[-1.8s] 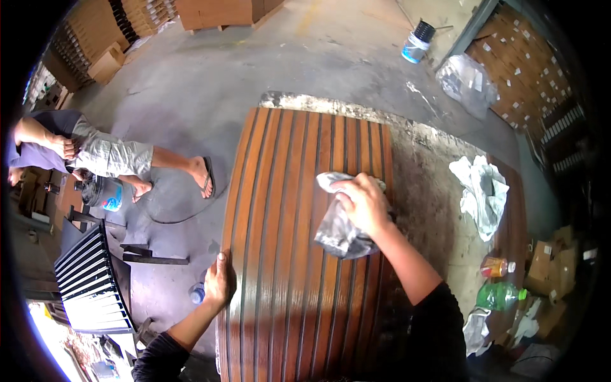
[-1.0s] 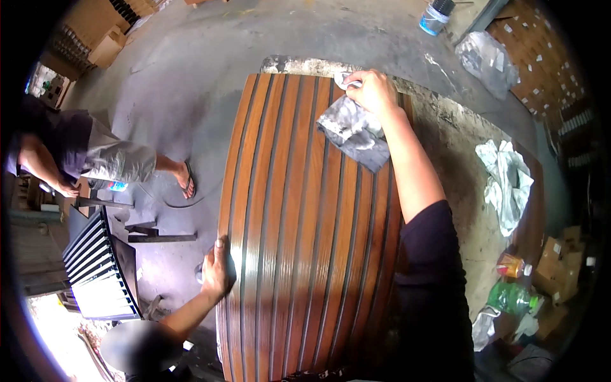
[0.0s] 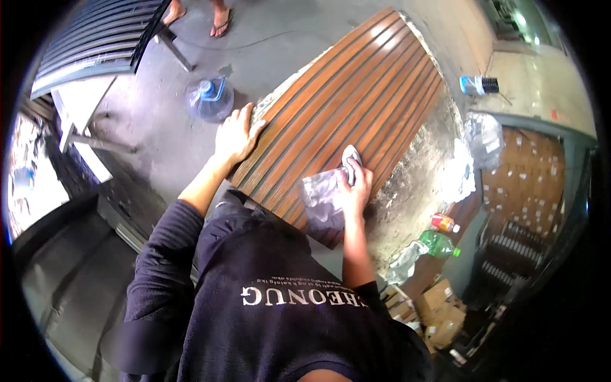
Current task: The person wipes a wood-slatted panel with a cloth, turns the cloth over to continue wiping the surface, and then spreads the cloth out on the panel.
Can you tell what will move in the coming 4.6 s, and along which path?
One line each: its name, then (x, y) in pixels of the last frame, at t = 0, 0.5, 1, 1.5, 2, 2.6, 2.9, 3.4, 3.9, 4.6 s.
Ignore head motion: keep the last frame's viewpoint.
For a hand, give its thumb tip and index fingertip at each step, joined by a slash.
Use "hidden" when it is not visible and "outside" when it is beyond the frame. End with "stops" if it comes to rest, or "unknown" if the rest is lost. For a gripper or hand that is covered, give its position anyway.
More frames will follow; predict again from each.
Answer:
grey stained cloth: (327, 196) (341, 174) (350, 229) (318, 219) (330, 223) (360, 202) (333, 217) (332, 233) (354, 223) (364, 220)
left hand: (262, 122)/(250, 104) (257, 132)/(235, 116) (243, 125)/(221, 121) (246, 124)/(224, 122) (249, 125)/(224, 123) (251, 119)/(227, 116) (244, 127)/(222, 122) (243, 125)/(214, 111) (237, 124)/(215, 116) (235, 120)/(216, 118)
right hand: (337, 172)/(351, 161) (353, 146)/(356, 140) (350, 220)/(347, 214) (312, 206)/(308, 202) (324, 214)/(319, 211) (348, 200)/(346, 195) (325, 217)/(320, 211) (324, 230)/(323, 225) (323, 236)/(330, 231) (355, 195)/(360, 191)

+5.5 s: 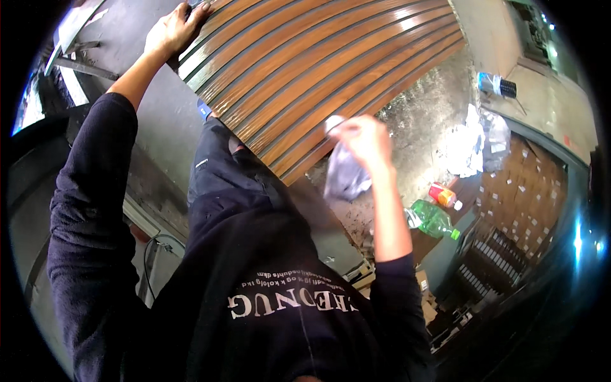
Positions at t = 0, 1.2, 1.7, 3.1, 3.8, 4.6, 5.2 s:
grey stained cloth: (345, 170) (331, 152) (384, 103) (436, 36) (416, 55) (380, 65) (411, 21)
left hand: (202, 9)/(187, 11) (223, 20)/(201, 12) outside outside outside outside outside
right hand: (334, 134)/(341, 131) (333, 134)/(341, 136) (398, 71)/(403, 78) (453, 17)/(454, 21) (420, 23)/(422, 29) (394, 29)/(398, 37) outside

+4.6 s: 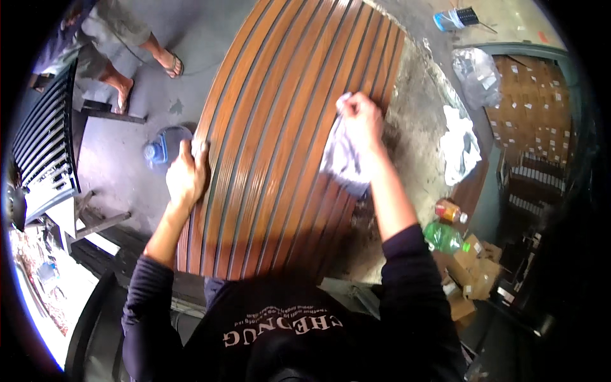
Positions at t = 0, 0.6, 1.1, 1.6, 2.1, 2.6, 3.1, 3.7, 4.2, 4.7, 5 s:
grey stained cloth: (344, 153) (351, 74) (353, 42) (292, 231) (291, 302) (276, 287) (269, 228) (271, 216) (268, 227) (266, 235) (300, 244)
left hand: (203, 146)/(189, 147) (199, 155)/(187, 154) (202, 160)/(191, 157) (214, 127)/(201, 133) (199, 238)/(174, 218) (226, 272)/(228, 269) (223, 208)/(213, 202) (234, 246)/(234, 232) (244, 219)/(239, 211) (281, 200)/(282, 185) (326, 238)/(312, 179)
right hand: (339, 103)/(346, 105) (328, 37)/(332, 37) (351, 1)/(358, 5) (272, 190)/(281, 188) (318, 284)/(307, 274) (331, 257)/(272, 253) (309, 229)/(310, 199) (284, 246)/(286, 235) (285, 235)/(295, 215) (275, 229)/(301, 191) (336, 208)/(349, 182)

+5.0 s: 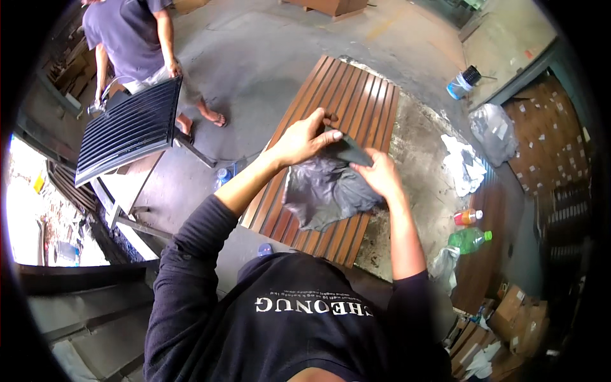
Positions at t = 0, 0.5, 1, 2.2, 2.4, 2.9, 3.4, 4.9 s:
grey stained cloth: (329, 184) (385, 163) (352, 104) (318, 172) (313, 170) (308, 171) (316, 171) (314, 204)
left hand: (338, 138)/(331, 120) (355, 150)/(320, 88) (328, 76)/(331, 63) (305, 159)/(301, 138) (288, 168)/(276, 150) (287, 157)/(279, 150) (299, 153)/(294, 147) (323, 189)/(327, 181)
right hand: (352, 166)/(360, 155) (378, 149)/(378, 129) (390, 102)/(395, 88) (329, 154)/(344, 131) (338, 166)/(352, 151) (324, 162)/(333, 142) (338, 162)/(340, 130) (336, 203)/(347, 190)

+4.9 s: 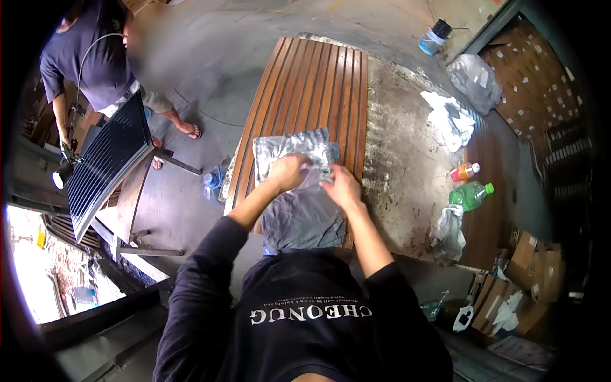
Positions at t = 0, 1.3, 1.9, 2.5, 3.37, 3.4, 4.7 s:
grey stained cloth: (300, 189) (296, 188) (297, 190) (288, 185) (288, 186) (288, 186) (286, 195)
left hand: (305, 172)/(308, 163) (259, 193)/(265, 180) (284, 183)/(285, 176) (242, 189)/(237, 170) (272, 220)/(272, 223) (270, 219)/(270, 222) (238, 247)/(230, 244)
right hand: (322, 183)/(331, 167) (299, 226)/(298, 213) (328, 212)/(337, 197) (314, 227)/(318, 212) (317, 211)/(317, 207) (317, 211)/(317, 207) (351, 154)/(349, 156)

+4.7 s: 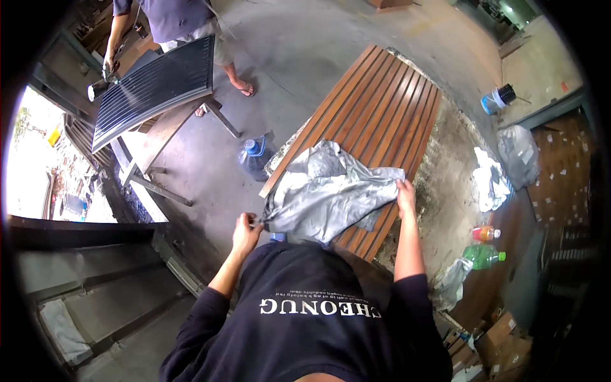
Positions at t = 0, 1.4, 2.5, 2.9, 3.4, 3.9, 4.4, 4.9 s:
grey stained cloth: (327, 191) (366, 150) (369, 162) (339, 178) (334, 197) (336, 198) (357, 155) (348, 169)
left hand: (261, 221)/(253, 216) (338, 116)/(330, 110) (284, 80)/(287, 77) (287, 132)/(290, 126) (313, 190)/(321, 170) (291, 164)/(293, 146) (279, 125)/(283, 115) (263, 229)/(262, 224)
right hand: (398, 178)/(394, 178) (410, 165)/(413, 161) (465, 155)/(466, 149) (422, 181)/(421, 173) (361, 197)/(383, 171) (389, 197)/(401, 176) (423, 181)/(429, 175) (361, 209)/(387, 182)

